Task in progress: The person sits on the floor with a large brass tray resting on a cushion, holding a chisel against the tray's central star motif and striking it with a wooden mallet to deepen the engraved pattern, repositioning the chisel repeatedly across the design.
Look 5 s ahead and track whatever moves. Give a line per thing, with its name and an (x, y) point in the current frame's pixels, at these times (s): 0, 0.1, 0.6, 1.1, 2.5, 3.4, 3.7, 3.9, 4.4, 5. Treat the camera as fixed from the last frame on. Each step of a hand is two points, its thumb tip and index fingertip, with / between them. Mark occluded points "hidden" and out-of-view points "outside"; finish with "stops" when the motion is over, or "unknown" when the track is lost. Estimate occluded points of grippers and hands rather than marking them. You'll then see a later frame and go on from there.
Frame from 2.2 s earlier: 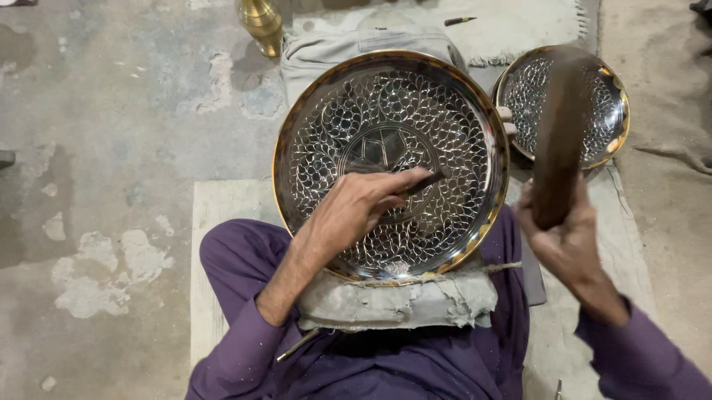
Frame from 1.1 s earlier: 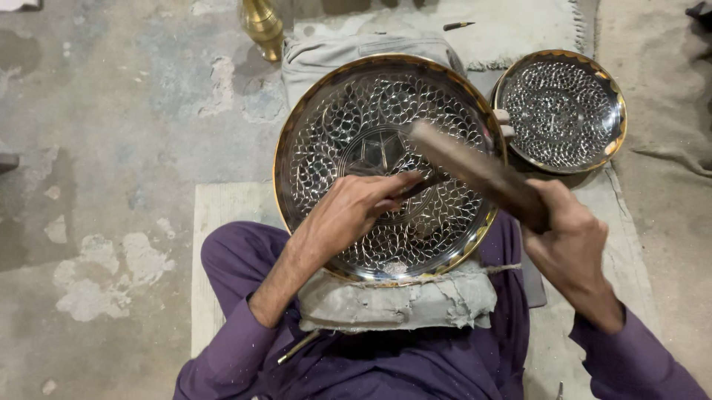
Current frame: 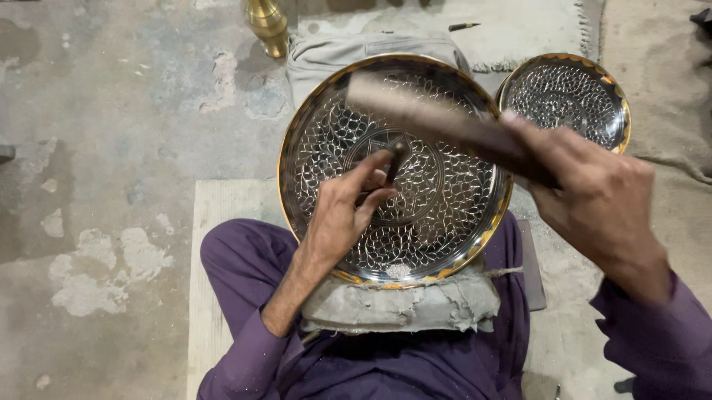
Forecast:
small dark metal chisel: (393, 169) (390, 169) (396, 169) (408, 176) (215, 281) (339, 192) (365, 180) (373, 181) (390, 184) (393, 189)
long wooden mallet stick: (467, 131) (479, 107) (458, 119) (501, 125) (476, 183) (521, 160) (550, 220) (476, 180) (493, 145) (497, 162)
left hand: (392, 192)/(390, 154) (389, 190)/(386, 154) (393, 193)/(393, 151) (395, 197)/(408, 156) (247, 286)/(211, 269) (353, 214)/(329, 173) (374, 202)/(361, 162) (379, 201)/(372, 167) (383, 202)/(386, 168) (389, 203)/(391, 175)
right hand: (515, 170)/(513, 119) (512, 171)/(502, 119) (507, 175)/(503, 120) (508, 177)/(510, 143) (461, 235)/(475, 212) (488, 222)/(516, 193) (452, 276)/(468, 260) (470, 265)/(476, 230) (520, 203)/(534, 144) (523, 173)/(513, 134)

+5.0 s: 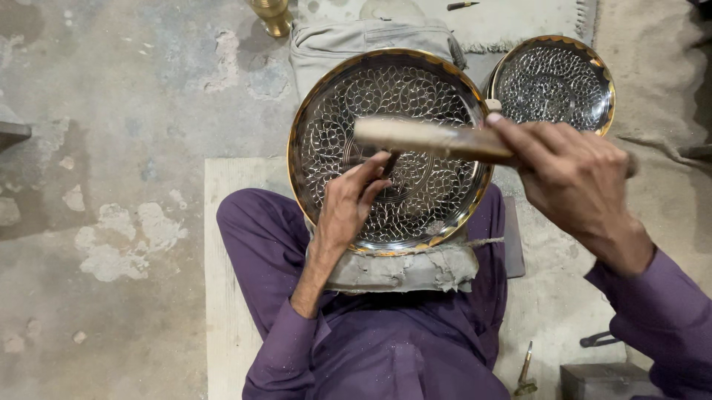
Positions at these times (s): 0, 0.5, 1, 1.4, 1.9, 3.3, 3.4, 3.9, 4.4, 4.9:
small dark metal chisel: (388, 168) (373, 166) (366, 178) (363, 176) (366, 173) (396, 173) (402, 169) (415, 178) (421, 186) (414, 180)
long wooden mallet stick: (484, 144) (478, 132) (450, 141) (420, 137) (417, 123) (449, 163) (459, 132) (512, 168) (531, 189) (528, 187)
left hand: (385, 181)/(387, 155) (378, 181)/(367, 151) (377, 184)/(358, 159) (376, 186)/(358, 166) (376, 185)/(359, 159) (393, 185)/(400, 155) (392, 186)/(400, 155) (401, 194)/(421, 163) (399, 199)/(427, 172) (398, 197)/(417, 164)
right hand: (507, 155)/(499, 119) (487, 139)/(469, 101) (465, 136)/(422, 111) (474, 140)/(439, 109) (478, 137)/(449, 104) (502, 184)/(498, 152) (498, 183)/(504, 146) (502, 203)/(514, 183) (492, 220)/(507, 203) (495, 212)/(509, 191)

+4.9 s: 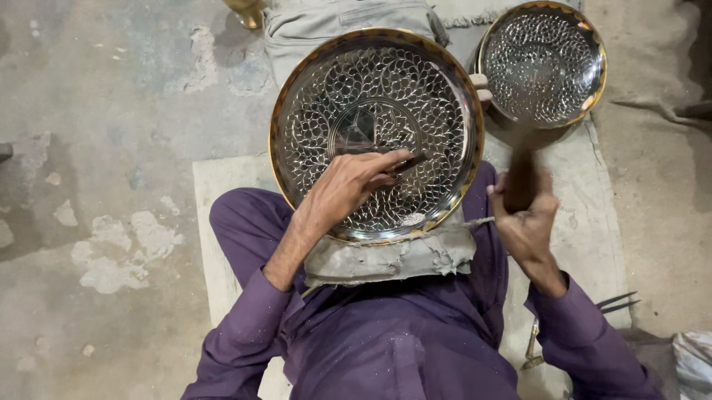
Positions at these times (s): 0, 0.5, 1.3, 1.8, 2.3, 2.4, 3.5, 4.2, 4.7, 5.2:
small dark metal chisel: (406, 164) (377, 143) (374, 151) (372, 152) (380, 151) (385, 152) (379, 147) (385, 149) (400, 158) (411, 188)
long wooden mallet stick: (523, 161) (481, 125) (462, 129) (464, 132) (450, 127) (447, 113) (475, 131) (453, 116) (467, 171) (457, 233)
left hand: (392, 183)/(408, 148) (377, 165)/(373, 130) (376, 166)/(370, 138) (375, 164)/(366, 135) (379, 167)/(376, 135) (382, 167)/(384, 135) (377, 170)/(374, 133) (378, 173)/(377, 137) (385, 178)/(404, 143) (388, 182)/(424, 176)
right hand: (492, 190)/(504, 168) (493, 184)/(513, 137) (494, 130)/(464, 96) (475, 135)/(447, 96) (492, 144)/(480, 112) (488, 143)/(486, 114) (494, 190)/(505, 141) (488, 175)/(474, 120) (485, 223)/(502, 176) (455, 277)/(478, 256)

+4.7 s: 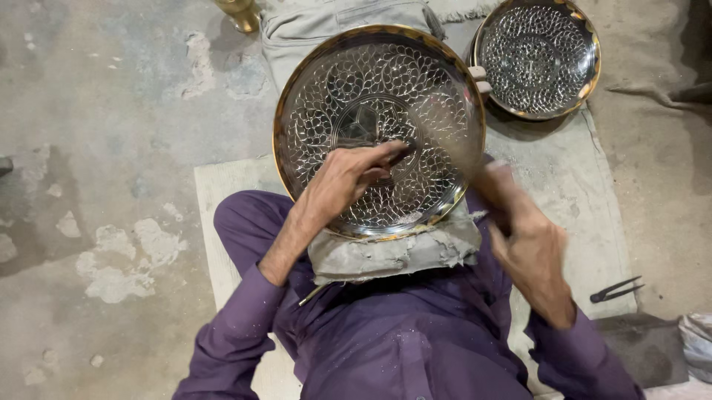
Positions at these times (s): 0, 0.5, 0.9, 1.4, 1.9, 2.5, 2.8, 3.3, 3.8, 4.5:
small dark metal chisel: (400, 154) (413, 184) (418, 189) (413, 193) (413, 190) (367, 142) (335, 161) (330, 92) (372, 136) (384, 142)
long wooden mallet stick: (467, 164) (460, 227) (481, 244) (459, 244) (481, 270) (504, 218) (521, 114) (464, 154) (521, 124) (466, 126)
left hand: (386, 175)/(404, 139) (390, 178)/(425, 171) (382, 178)/(423, 176) (377, 177)/(423, 181) (374, 178)/(421, 176) (364, 158)/(365, 125) (346, 166)/(331, 146) (337, 109)/(326, 72) (367, 161)/(369, 123) (374, 163)/(382, 126)
right hand: (488, 215)/(503, 168) (460, 271)/(482, 248) (450, 281)/(475, 256) (452, 282)/(473, 262) (447, 289)/(470, 268) (469, 260)/(493, 240) (483, 165)/(507, 142) (454, 206)/(476, 176) (457, 212)/(466, 174) (512, 151)/(506, 109)

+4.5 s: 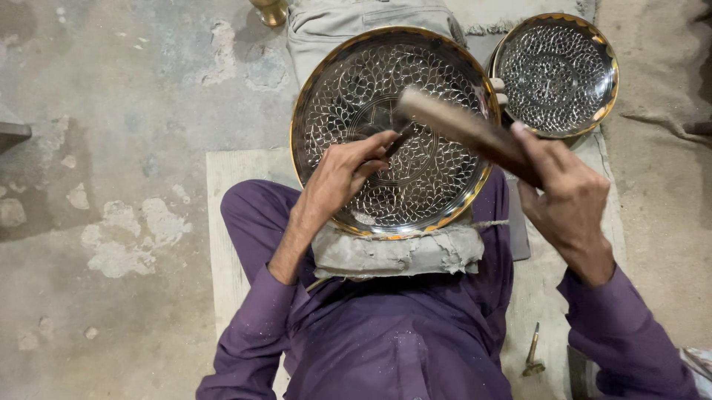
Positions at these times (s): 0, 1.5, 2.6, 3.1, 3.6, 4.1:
small dark metal chisel: (396, 144) (358, 160) stops
long wooden mallet stick: (478, 137) (463, 118) (464, 107) (455, 116) (448, 118) (411, 126)
left hand: (384, 165)/(396, 129) (371, 164)/(352, 153) (369, 167)/(351, 152) (369, 171)/(347, 153) (370, 169)/(352, 158) (371, 171)/(345, 149)
right hand: (522, 165)/(519, 123) (467, 115)/(408, 96) (468, 100)/(412, 84) (451, 114)/(400, 91) (449, 113)/(404, 92) (452, 116)/(415, 92)

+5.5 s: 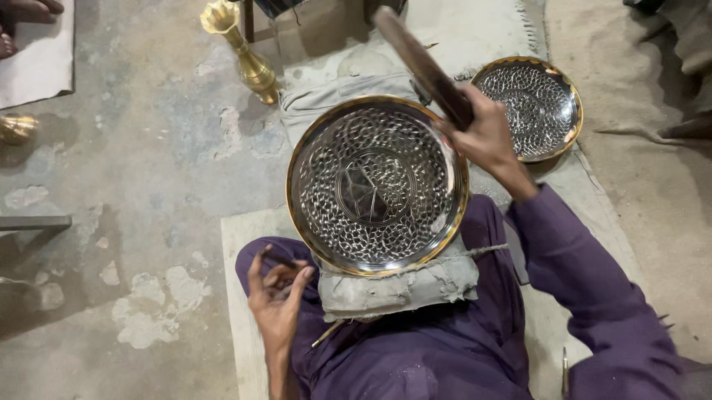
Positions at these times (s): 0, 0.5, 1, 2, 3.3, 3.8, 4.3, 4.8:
small dark metal chisel: (283, 260) (350, 196) (374, 188) (380, 191) (366, 200) (367, 199) (380, 189) (387, 191)
long wooden mallet stick: (426, 72) (497, 146) (461, 151) (423, 165) (427, 165) (431, 167) (450, 153) (437, 171)
left hand: (306, 271)/(269, 246) (364, 216)/(342, 179) (378, 204)/(371, 172) (378, 202)/(376, 174) (375, 208)/(353, 184) (377, 212)/(358, 183) (382, 201)/(376, 173) (388, 205)/(386, 176)
right hand: (430, 120)/(443, 94) (445, 207)/(462, 191) (476, 230)/(481, 197) (479, 174)/(451, 143) (449, 160)/(411, 138) (454, 171)/(421, 146) (485, 202)/(480, 153) (487, 207)/(470, 162)

